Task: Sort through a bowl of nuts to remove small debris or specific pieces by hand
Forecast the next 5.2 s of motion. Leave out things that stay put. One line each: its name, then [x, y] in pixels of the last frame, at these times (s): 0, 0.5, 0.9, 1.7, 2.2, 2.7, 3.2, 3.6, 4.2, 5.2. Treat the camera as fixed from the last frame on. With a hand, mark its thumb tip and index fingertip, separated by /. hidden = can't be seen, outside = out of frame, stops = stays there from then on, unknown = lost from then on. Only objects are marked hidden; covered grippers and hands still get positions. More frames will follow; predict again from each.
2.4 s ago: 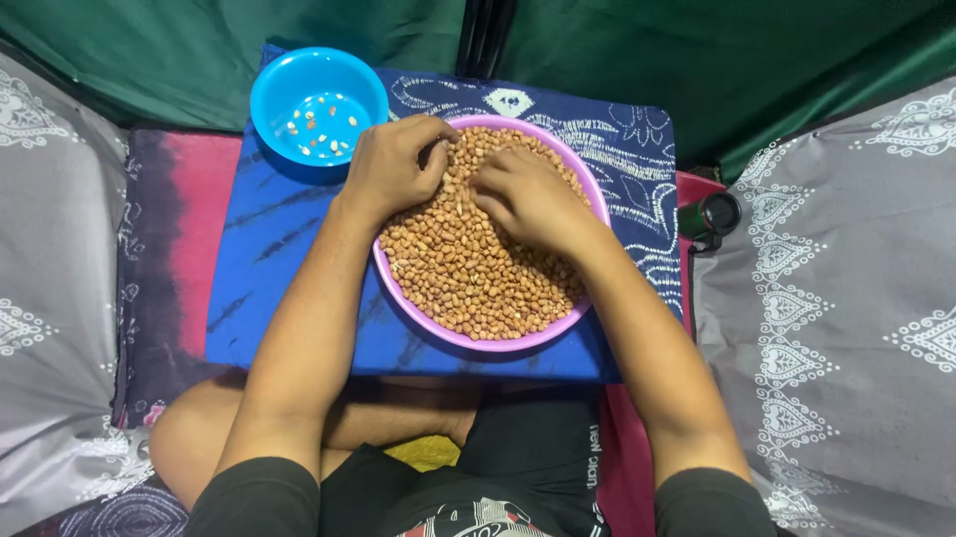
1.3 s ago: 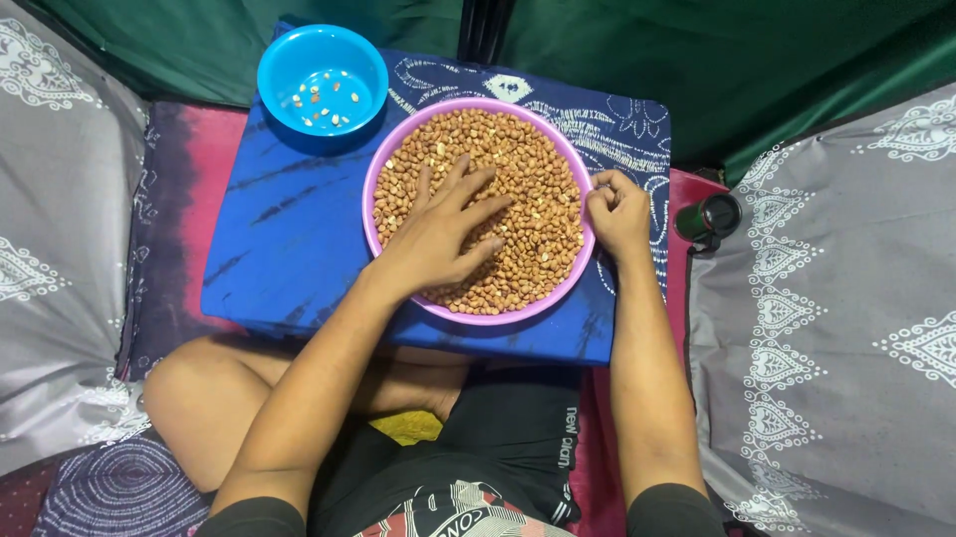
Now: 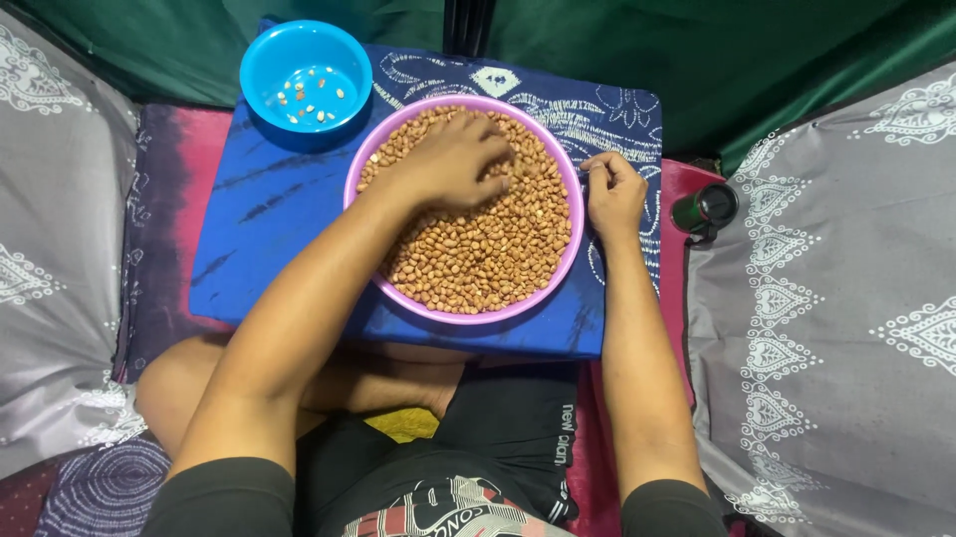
left hand: [511, 188]/[509, 155] [470, 292]/[492, 210] [480, 229]/[488, 192] [418, 145]/[425, 138] [422, 156]/[428, 149] [421, 160]/[424, 155] [425, 155]/[425, 147] [434, 156]/[431, 153] [418, 155]/[427, 151] [430, 151]/[424, 148]
right hand: [598, 165]/[581, 168] [595, 167]/[579, 169] [597, 165]/[579, 167] [594, 165]/[583, 168] [593, 163]/[578, 164] [594, 163]/[578, 165] [593, 162]/[582, 165] [594, 162]/[581, 166] [595, 164]/[582, 166] [482, 229]/[454, 177]

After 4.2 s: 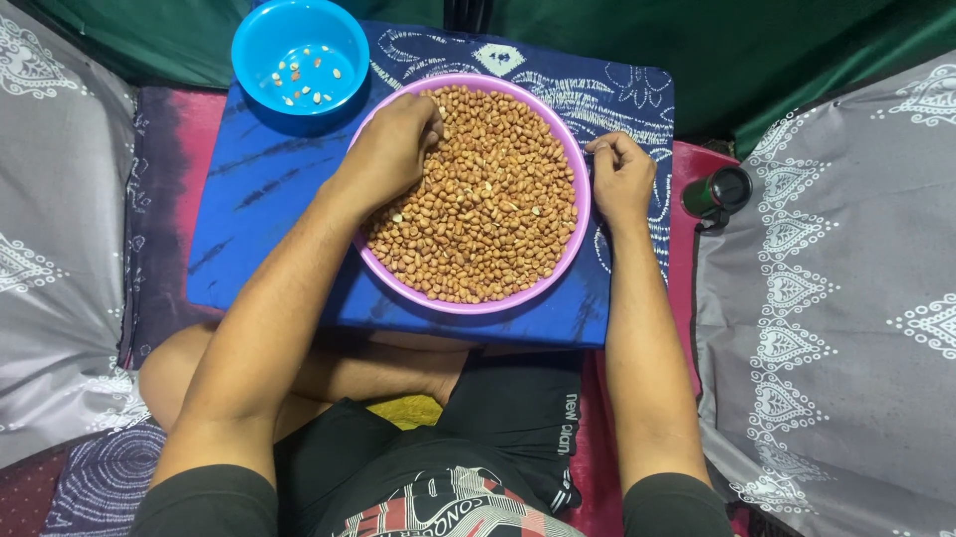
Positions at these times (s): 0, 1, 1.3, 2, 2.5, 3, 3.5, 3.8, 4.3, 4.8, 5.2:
left hand: [420, 141]/[429, 137] [431, 137]/[426, 134] [424, 140]/[422, 137] [424, 137]/[423, 128] [423, 146]/[419, 146] [419, 144]/[421, 140] [413, 143]/[423, 138] [413, 145]/[421, 139] [413, 146]/[421, 147] [400, 157]/[432, 120] [407, 148]/[422, 129]
right hand: [604, 148]/[590, 151] [487, 217]/[457, 164] [481, 167]/[455, 140] [473, 219]/[464, 165] [470, 219]/[463, 165] [479, 181]/[460, 172] [471, 219]/[467, 169] [464, 225]/[457, 173] [483, 199]/[480, 170] [452, 197]/[443, 155] [498, 187]/[496, 153]

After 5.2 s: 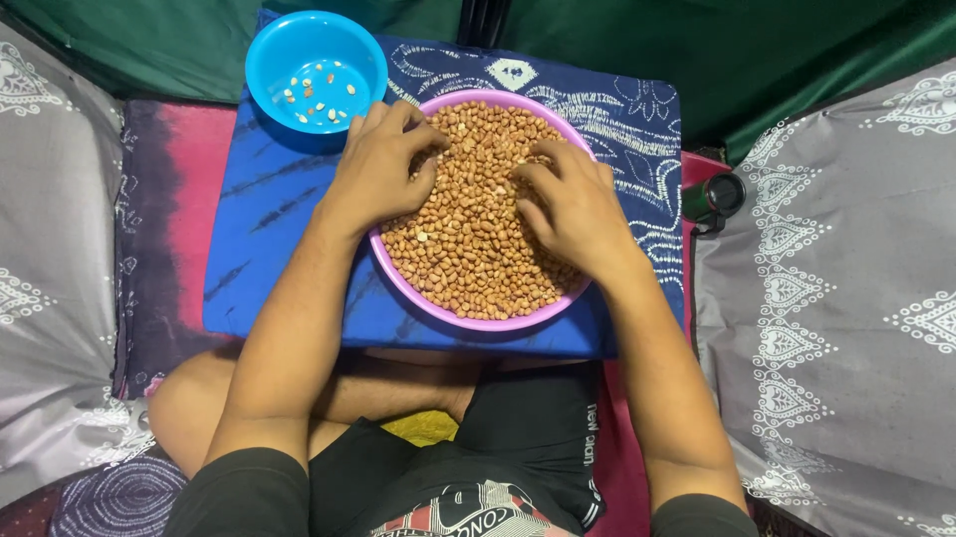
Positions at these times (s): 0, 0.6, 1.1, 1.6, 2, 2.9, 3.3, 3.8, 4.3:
left hand: [429, 166]/[443, 147] [445, 171]/[447, 165] [406, 106]/[423, 140] [418, 118]/[398, 159] [419, 122]/[398, 161] [413, 131]/[426, 129] [416, 134]/[428, 131] [421, 152]/[436, 147] [481, 287]/[485, 215]
right hand: [521, 204]/[519, 170] [510, 219]/[493, 192] [451, 174]/[434, 160] [507, 236]/[491, 200] [501, 239]/[468, 192] [486, 177]/[466, 173] [455, 190]/[442, 166] [521, 155]/[518, 152] [533, 174]/[532, 168]

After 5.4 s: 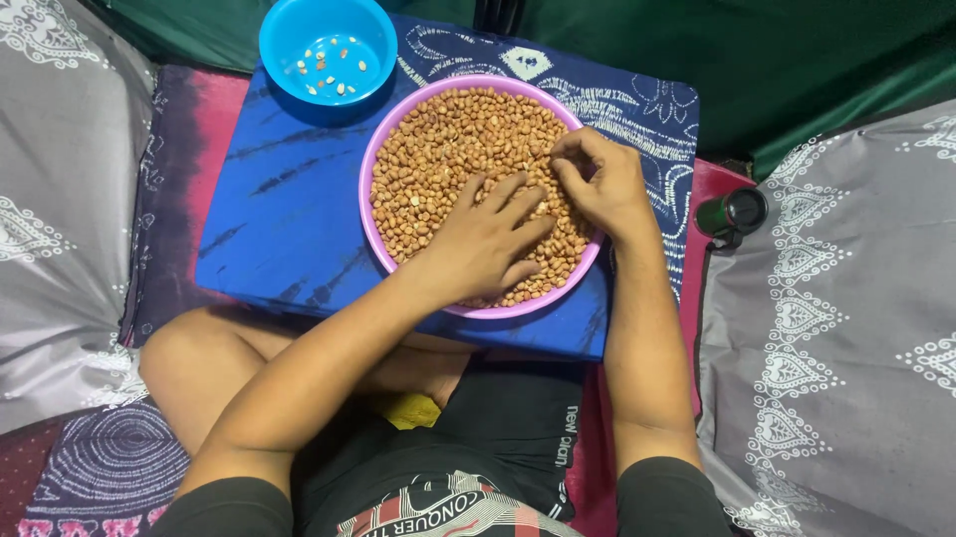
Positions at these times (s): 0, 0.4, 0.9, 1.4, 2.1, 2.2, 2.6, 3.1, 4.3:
left hand: [537, 266]/[553, 217] [480, 233]/[484, 186] [478, 240]/[475, 165] [493, 221]/[497, 159] [534, 216]/[548, 167] [530, 215]/[543, 177] [470, 246]/[478, 201] [468, 276]/[489, 209] [450, 206]/[473, 177]
right hand: [557, 165]/[553, 154] [562, 169]/[556, 161] [550, 165]/[543, 151] [550, 167]/[549, 151] [580, 139]/[571, 130] [580, 139]/[571, 131] [575, 145]/[564, 141] [491, 290]/[498, 200] [527, 237]/[533, 199]

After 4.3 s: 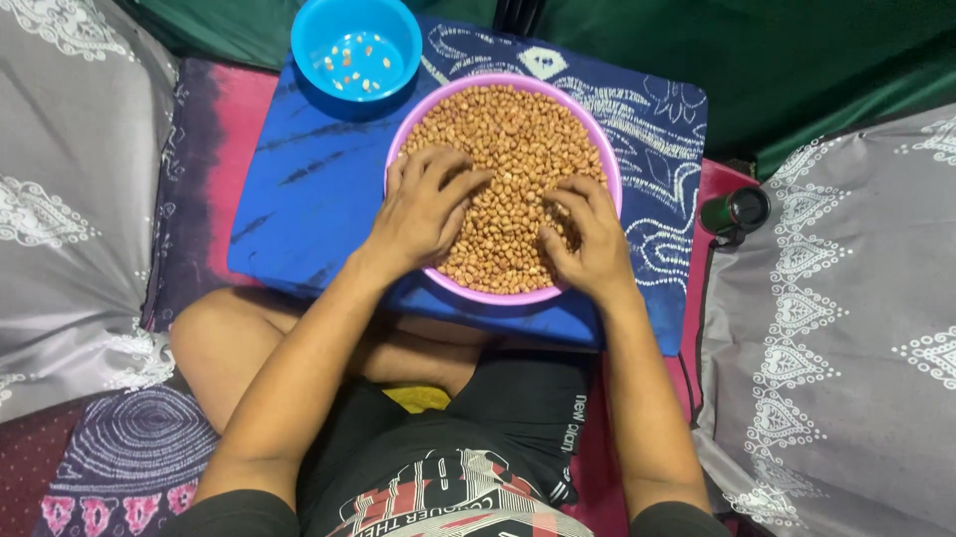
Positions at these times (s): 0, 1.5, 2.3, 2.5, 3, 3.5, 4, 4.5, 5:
left hand: [467, 199]/[490, 172] [475, 206]/[488, 172] [479, 209]/[484, 177] [481, 211]/[487, 177] [479, 210]/[485, 177] [519, 219]/[522, 176] [508, 137]/[500, 107] [470, 158]/[478, 137] [532, 215]/[524, 162]
right hand: [540, 231]/[546, 195] [561, 207]/[565, 207] [570, 207]/[570, 203] [563, 205]/[563, 195] [563, 206]/[561, 203] [565, 203]/[563, 199] [576, 195]/[576, 183] [571, 199]/[568, 197] [568, 192]/[561, 182]

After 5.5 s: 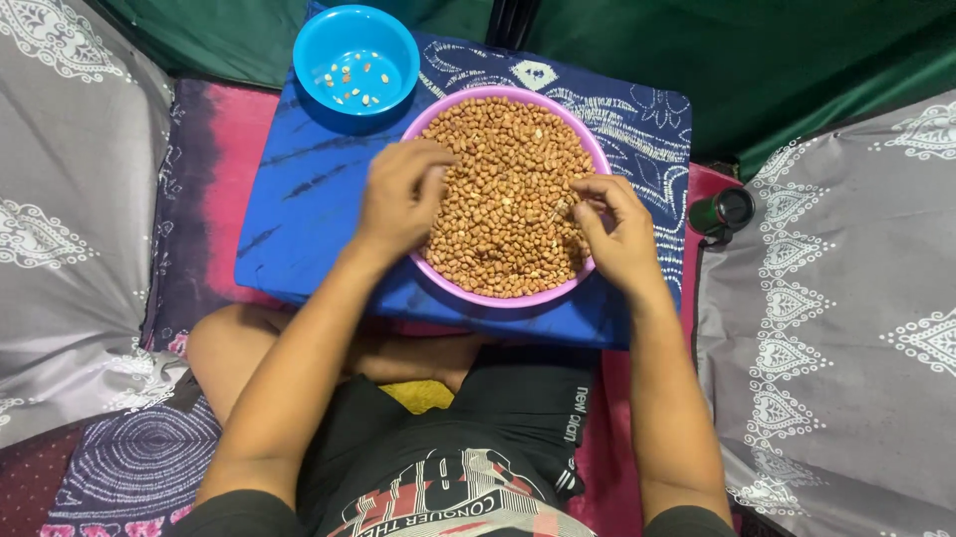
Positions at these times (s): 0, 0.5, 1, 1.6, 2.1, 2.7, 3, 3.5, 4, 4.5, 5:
left hand: [437, 168]/[459, 163] [413, 205]/[418, 167] [409, 211]/[413, 169] [410, 209]/[418, 176] [411, 208]/[419, 176] [413, 208]/[421, 176] [413, 209]/[421, 176] [411, 207]/[419, 176] [412, 207]/[420, 176] [401, 198]/[415, 167] [400, 197]/[419, 173]
right hand: [577, 206]/[571, 189] [514, 250]/[509, 174] [539, 130]/[531, 105] [518, 261]/[527, 181] [545, 206]/[510, 161] [494, 182]/[482, 169] [529, 255]/[540, 240] [520, 244]/[530, 238] [551, 215]/[560, 215] [424, 225]/[431, 186] [531, 162]/[518, 140]

